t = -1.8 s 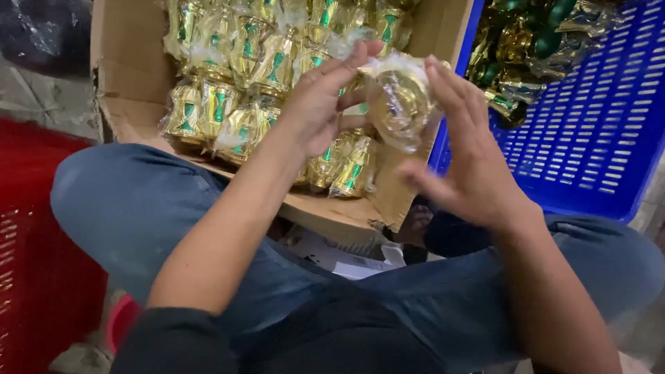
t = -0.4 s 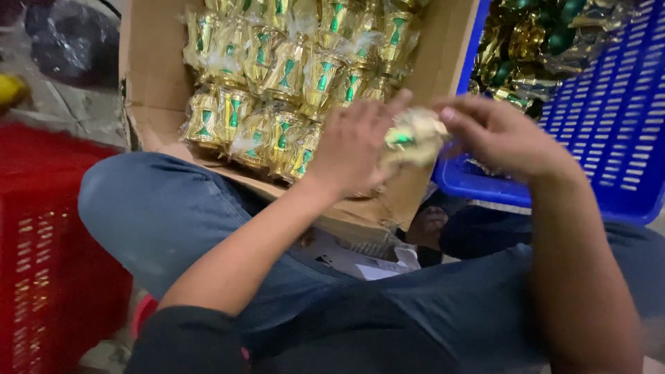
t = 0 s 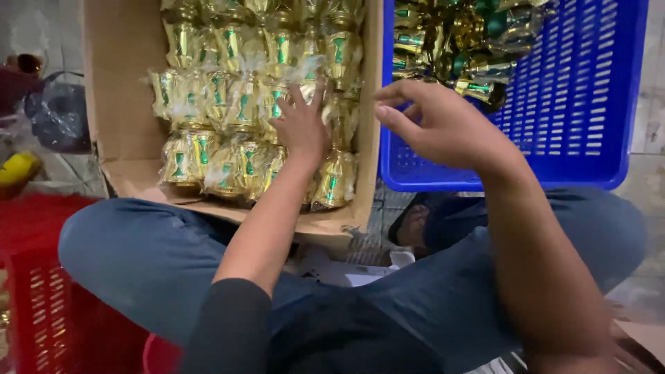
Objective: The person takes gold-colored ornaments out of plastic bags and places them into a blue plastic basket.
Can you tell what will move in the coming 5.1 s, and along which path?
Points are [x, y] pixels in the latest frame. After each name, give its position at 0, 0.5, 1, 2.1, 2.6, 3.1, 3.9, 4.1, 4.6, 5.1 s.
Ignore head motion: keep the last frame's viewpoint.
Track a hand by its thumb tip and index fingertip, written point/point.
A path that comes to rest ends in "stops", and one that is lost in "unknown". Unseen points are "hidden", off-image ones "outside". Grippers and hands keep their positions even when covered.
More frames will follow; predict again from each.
gold and green ornament in clear wrap: [308, 102] [292, 100] [295, 96] stops
gold and green trophy-shaped ornament: hidden hidden hidden hidden [433, 105] [459, 116] [285, 169] [297, 169] [315, 168] [292, 152]
left hand: [322, 122]/[314, 79] [315, 108]/[301, 81] [305, 151]/[298, 119] [167, 126]/[165, 111] [180, 191]/[177, 177] [233, 220]/[237, 201] [281, 202]/[252, 119] [286, 203]/[279, 139] [302, 195]/[303, 146] [299, 174]/[283, 125]
right hand: [385, 116]/[378, 100] [405, 108]/[403, 79] [412, 101]/[410, 75] [399, 84]/[404, 78] [410, 60]/[413, 48] [460, 99]/[465, 98] [314, 186]/[287, 169] [330, 200]/[299, 190] [327, 192]/[345, 190] [299, 154]/[288, 109]

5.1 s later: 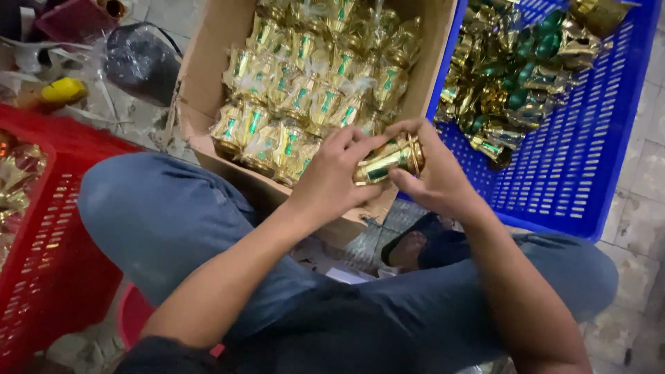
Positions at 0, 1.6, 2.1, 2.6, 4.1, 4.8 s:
gold and green trophy-shaped ornament: [388, 161] hidden hidden hidden [401, 196] [451, 212]
clear plastic bag: hidden [190, 309] [156, 331] [14, 349] [389, 135] [393, 133]
left hand: [382, 181]/[386, 137] [206, 297]/[200, 294] [136, 325]/[132, 331] outside [389, 137]/[429, 105] [352, 128]/[372, 111]

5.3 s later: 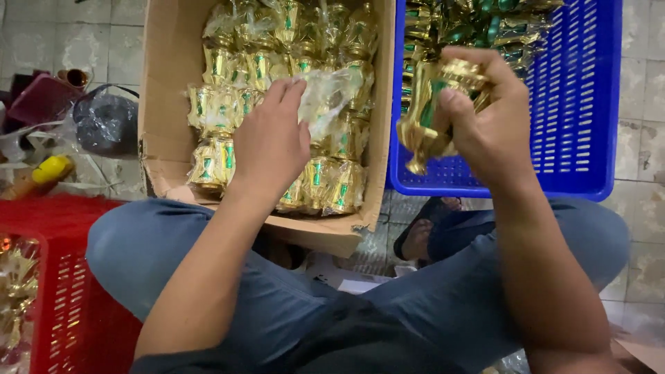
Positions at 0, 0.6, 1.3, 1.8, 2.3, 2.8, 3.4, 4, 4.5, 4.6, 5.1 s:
gold and green trophy-shaped ornament: [436, 106] [396, 98] [364, 110] [348, 154] [354, 144] [352, 153] [356, 130] [347, 133] [341, 147] [328, 150] [335, 131]
clear plastic bag: [327, 99] [352, 109] [385, 115] [379, 147] [386, 138] [377, 129] [375, 121] [363, 91] [354, 106] [327, 102] [315, 107]
left hand: [297, 126]/[298, 84] [344, 139]/[346, 70] [398, 175]/[430, 139] [351, 184]/[338, 117] [362, 160]/[357, 111] [346, 128]/[344, 135] [333, 117]/[329, 95] [310, 99]/[299, 85] [312, 87]/[328, 100] [278, 75]/[301, 80] [256, 73]/[257, 61]
right hand: [449, 97]/[445, 58] [393, 100]/[427, 60] [379, 120]/[368, 95] [343, 182]/[325, 140] [356, 176]/[354, 117] [428, 114]/[450, 136] [375, 131]/[358, 93] [393, 103]/[366, 100] [390, 109]/[367, 108] [383, 109]/[357, 102] [368, 107]/[350, 85]

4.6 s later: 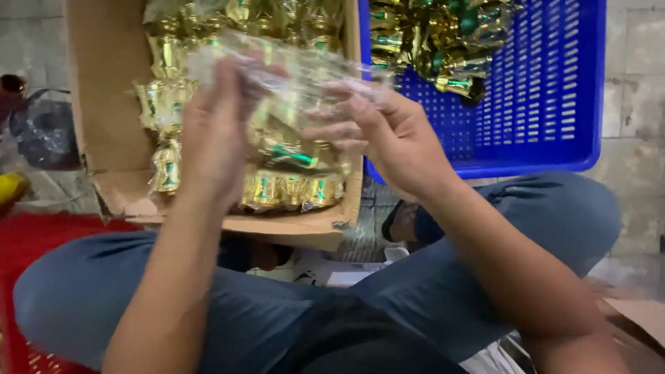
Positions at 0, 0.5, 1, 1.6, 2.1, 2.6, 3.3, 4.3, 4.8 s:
gold and green trophy-shaped ornament: [296, 154] [302, 131] [336, 152] [345, 150] [325, 181] [332, 184] [333, 181] [339, 138] [359, 141]
clear plastic bag: [291, 99] [277, 105] [329, 134] [330, 137] [324, 169] [326, 167] [332, 153] [341, 124] [365, 129]
left hand: [228, 70]/[259, 72] [205, 67]/[202, 53] [263, 102]/[288, 113] [325, 130]/[338, 115] [324, 159]/[298, 157] [314, 149]/[278, 154] [341, 180]/[293, 176] [337, 120]/[318, 118] [350, 117]/[333, 121]
right hand: [354, 104]/[326, 97] [337, 104]/[314, 78] [372, 100]/[356, 95] [344, 106]/[338, 112] [337, 162]/[315, 143] [327, 147]/[325, 139] [332, 132]/[330, 139] [348, 112]/[333, 89] [358, 141]/[370, 114]

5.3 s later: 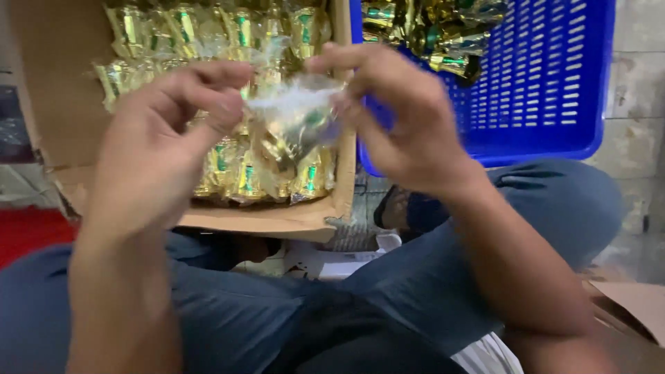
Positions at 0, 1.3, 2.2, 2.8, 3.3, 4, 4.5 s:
gold and green trophy-shaped ornament: [299, 130] [339, 121] [326, 120] [299, 95] [299, 98] [302, 115] [302, 115]
clear plastic bag: [296, 114] [314, 106] [325, 104] [299, 92] [299, 95] [302, 113] [302, 113]
gold and green trophy-shaped ornament: [367, 72] [367, 72] [367, 72] [367, 72] [367, 72] [367, 72] [359, 61]
left hand: [240, 112]/[225, 124] [180, 93]/[174, 98] [354, 148]/[252, 38] [314, 105]/[276, 81] [316, 90]/[253, 67] [153, 163]/[95, 107] [120, 188]/[71, 141]
right hand: [335, 104]/[341, 111] [303, 153]/[271, 88] [318, 110]/[293, 91] [404, 87]/[420, 42] [426, 70]/[449, 31] [371, 86]/[371, 102] [336, 77]/[371, 71]

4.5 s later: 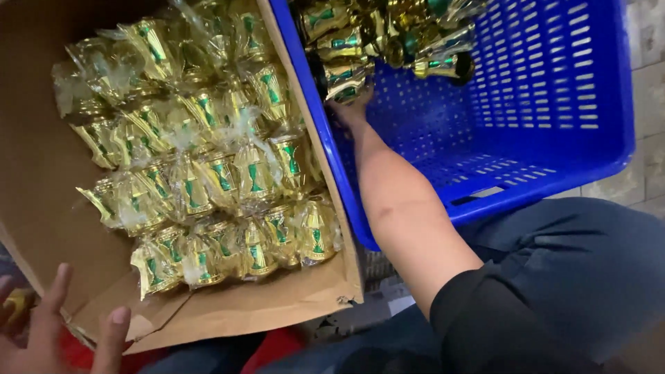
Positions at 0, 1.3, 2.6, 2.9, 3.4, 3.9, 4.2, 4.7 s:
clear plastic bag: hidden hidden hidden hidden hidden outside outside [231, 279]
left hand: [115, 315]/[59, 281] outside outside unknown
right hand: [329, 102]/[366, 85] outside/[327, 325] outside outside outside outside outside [287, 342]/[251, 241]

